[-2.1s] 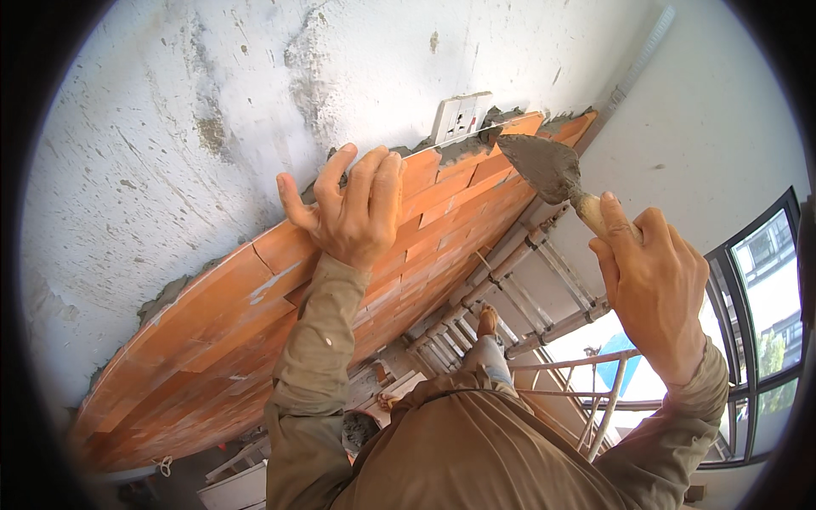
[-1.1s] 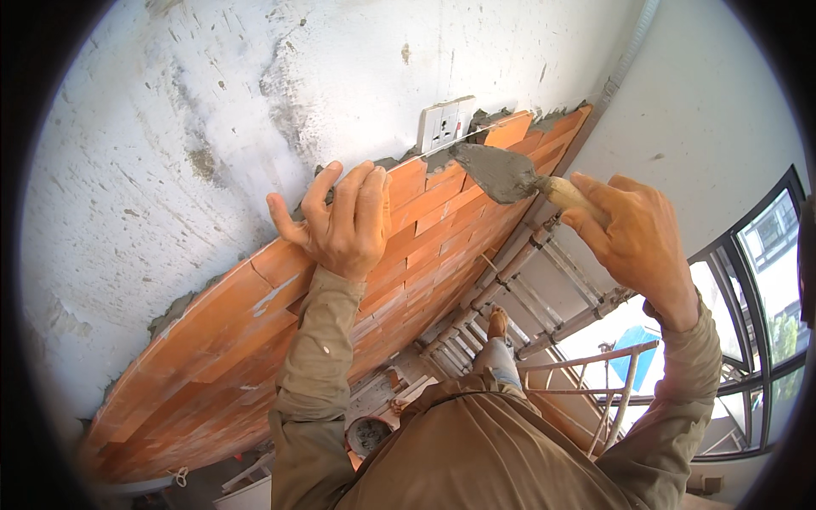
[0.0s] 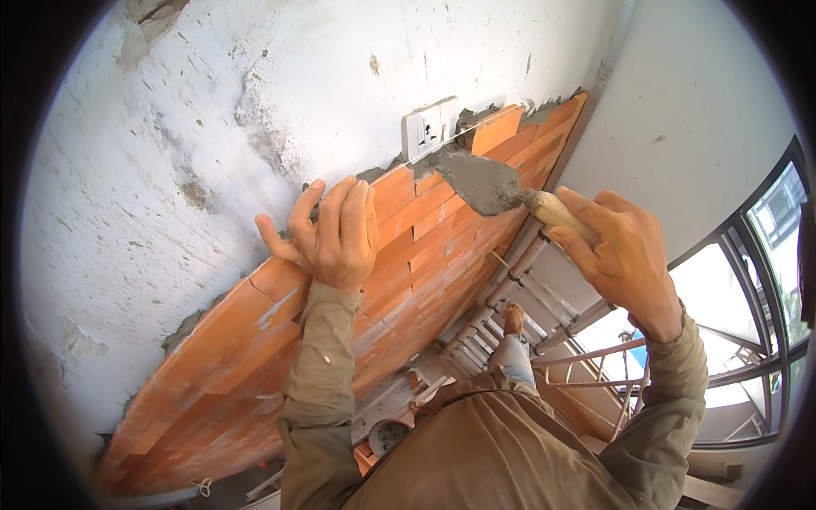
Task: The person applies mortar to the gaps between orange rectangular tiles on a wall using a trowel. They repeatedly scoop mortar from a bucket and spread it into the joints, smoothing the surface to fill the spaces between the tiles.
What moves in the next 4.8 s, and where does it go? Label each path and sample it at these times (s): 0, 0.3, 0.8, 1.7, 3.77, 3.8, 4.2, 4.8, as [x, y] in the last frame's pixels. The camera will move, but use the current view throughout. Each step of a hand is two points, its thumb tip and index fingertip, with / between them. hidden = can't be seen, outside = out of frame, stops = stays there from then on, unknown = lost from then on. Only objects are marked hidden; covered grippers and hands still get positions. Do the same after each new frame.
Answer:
pointed trowel with wooden handle: [505, 191] [498, 199] [521, 195] [536, 192] [454, 301] [454, 299] [435, 335] [402, 400]
left hand: [362, 187]/[360, 190] [361, 186]/[357, 190] [358, 187]/[356, 189] [357, 190]/[355, 190] [363, 316]/[347, 307] [366, 333]/[350, 326] [432, 417]/[423, 420] [482, 395]/[469, 418]
right hand: [562, 237]/[562, 194] [559, 244]/[560, 203] [568, 241]/[577, 204] [573, 258]/[586, 225] [497, 314]/[494, 301] [499, 312]/[494, 299] [482, 326]/[480, 319] [421, 390]/[413, 388]

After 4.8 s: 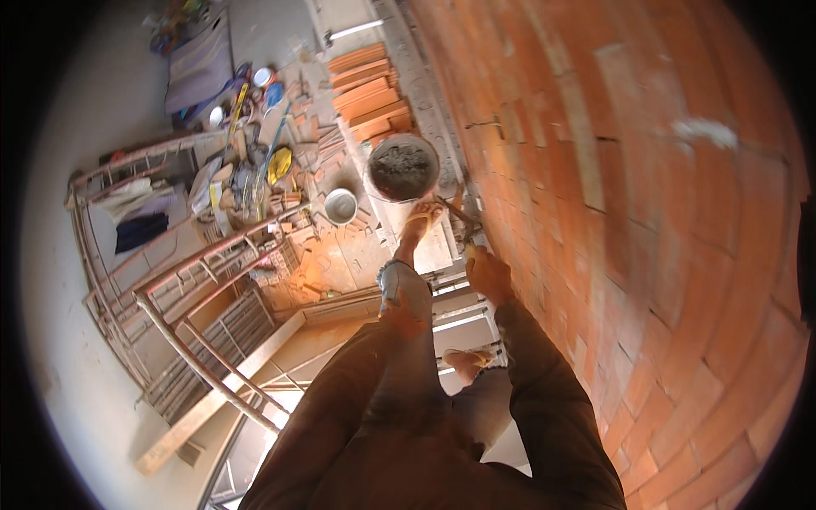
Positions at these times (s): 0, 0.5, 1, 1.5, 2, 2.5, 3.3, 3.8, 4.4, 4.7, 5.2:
pointed trowel with wooden handle: [467, 226] [457, 198] [420, 178] [412, 187] [407, 193] [429, 228] outside outside outside outside outside
left hand: [424, 322]/[399, 288] [428, 317]/[398, 291] [430, 314]/[401, 293] [434, 318]/[406, 300] [430, 315]/[404, 299] [428, 305]/[409, 286] [702, 353]/[730, 330] unknown
right hand: [470, 261]/[478, 250] [477, 219]/[480, 206] [427, 185]/[432, 184] [419, 189]/[430, 191] [409, 203]/[421, 204] [460, 278]/[460, 267] outside outside outside outside outside

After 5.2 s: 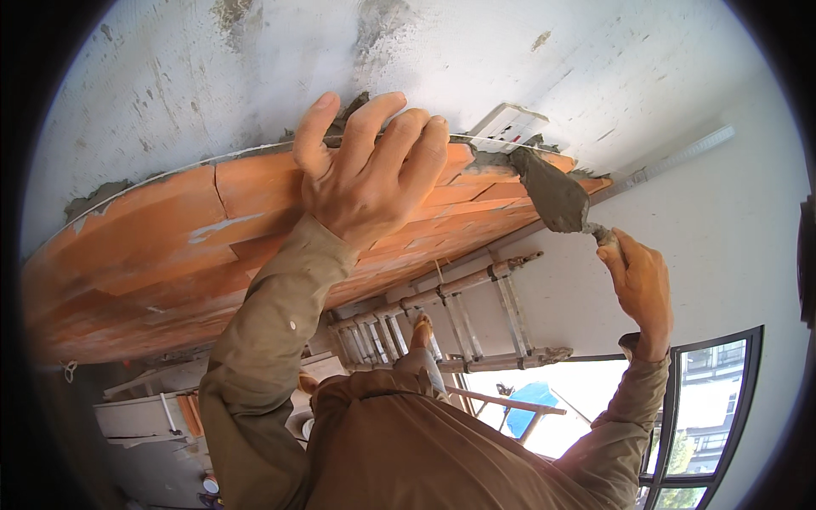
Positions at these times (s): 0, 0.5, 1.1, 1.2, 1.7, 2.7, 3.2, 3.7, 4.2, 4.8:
pointed trowel with wooden handle: [571, 214] [592, 225] [573, 213] [574, 211] [583, 208] [564, 225] [541, 228] [552, 234] [533, 233] [544, 234]
left hand: [429, 135]/[427, 131] [424, 133]/[432, 129] [423, 133]/[433, 127] [421, 134]/[433, 127] [422, 134]/[434, 128] [418, 132]/[426, 128] [451, 148]/[431, 135] [452, 151]/[431, 139] [428, 139]/[435, 138] [411, 141]/[430, 136]
right hand: [604, 248]/[615, 233] [620, 264]/[632, 249] [611, 243]/[617, 234] [613, 241]/[620, 233] [623, 241]/[637, 230] [609, 258]/[631, 232] [590, 266]/[611, 230] [601, 272]/[623, 240] [582, 275]/[603, 239] [591, 272]/[612, 239]

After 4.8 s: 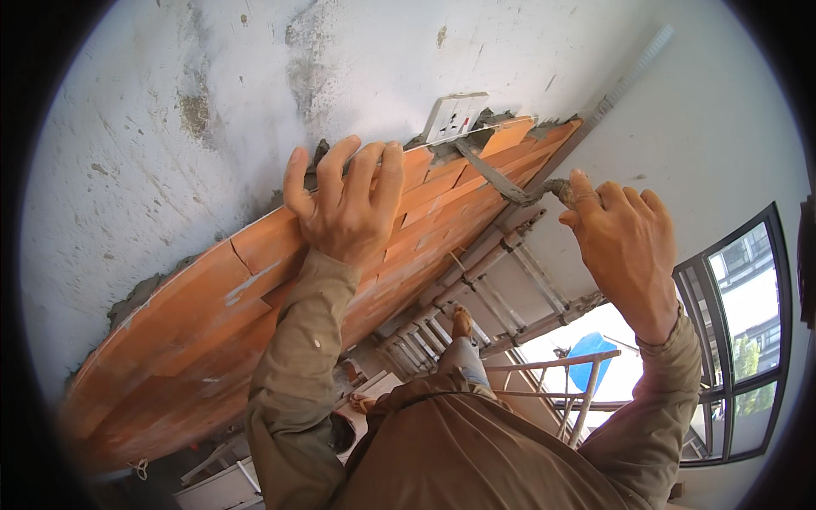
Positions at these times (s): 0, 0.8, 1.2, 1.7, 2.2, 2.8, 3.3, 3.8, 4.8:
pointed trowel with wooden handle: [519, 195] [530, 217] [499, 245] [445, 246] [451, 234] [453, 247] [468, 237] [433, 232] [421, 272]
left hand: [376, 161]/[389, 152] [375, 158]/[385, 154] [364, 156]/[367, 154] [341, 158]/[339, 155] [346, 155]/[348, 158] [356, 152]/[355, 155] [347, 154]/[353, 156] [358, 154]/[360, 156] [317, 148]/[325, 146]
right hand: [573, 213]/[581, 176] [582, 238]/[595, 205] [511, 287]/[491, 293] [454, 299]/[429, 324] [447, 286]/[422, 321] [436, 313]/[418, 334] [479, 292]/[492, 262] [450, 304]/[467, 250] [467, 348]/[456, 283]

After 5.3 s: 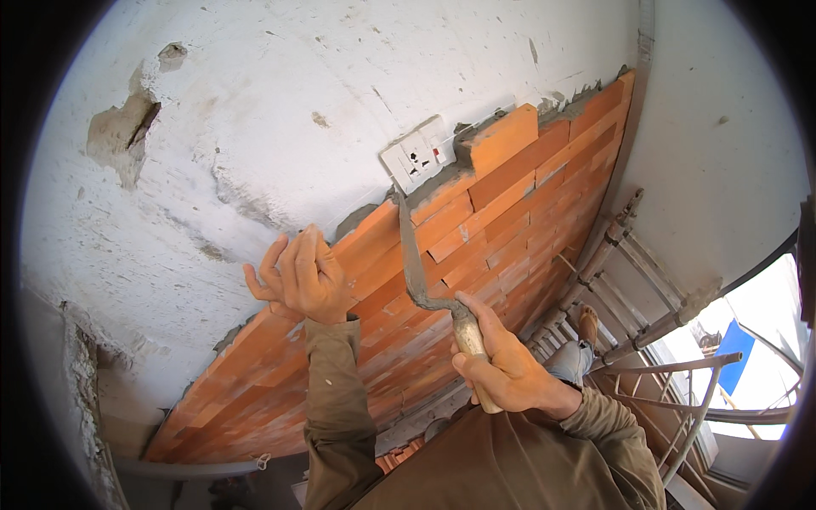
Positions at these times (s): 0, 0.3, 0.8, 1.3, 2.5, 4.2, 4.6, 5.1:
pointed trowel with wooden handle: [420, 295] [426, 300] [453, 285] [472, 253] [471, 249] [457, 271] [438, 284] [458, 271]
right hand: [462, 360]/[461, 299] [478, 363]/[469, 302] [515, 333]/[493, 279] [550, 281]/[505, 281] [518, 282]/[493, 300] [512, 310]/[483, 289] [498, 323]/[478, 280] [526, 292]/[503, 280]

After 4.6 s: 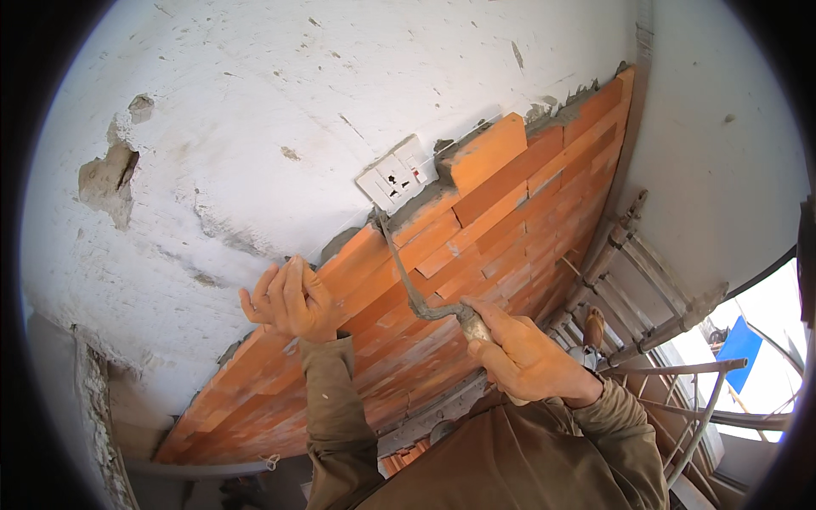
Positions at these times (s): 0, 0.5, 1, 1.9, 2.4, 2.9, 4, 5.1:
pointed trowel with wooden handle: [421, 306] [437, 296] [450, 286] [464, 290] [439, 282] [460, 295] [513, 226] [438, 278]
left hand: [296, 258]/[300, 258] [298, 257]/[299, 256] [298, 257]/[301, 257] [299, 259]/[300, 258] [296, 260]/[300, 258] [306, 258]/[309, 255] [315, 256]/[314, 255] [319, 256]/[316, 254]
right hand: [480, 345]/[462, 300] [504, 320]/[485, 303] [523, 300]/[485, 283] [535, 302]/[506, 294] [509, 294]/[481, 293] [530, 321]/[499, 292] [581, 243]/[558, 200] [487, 296]/[514, 288]

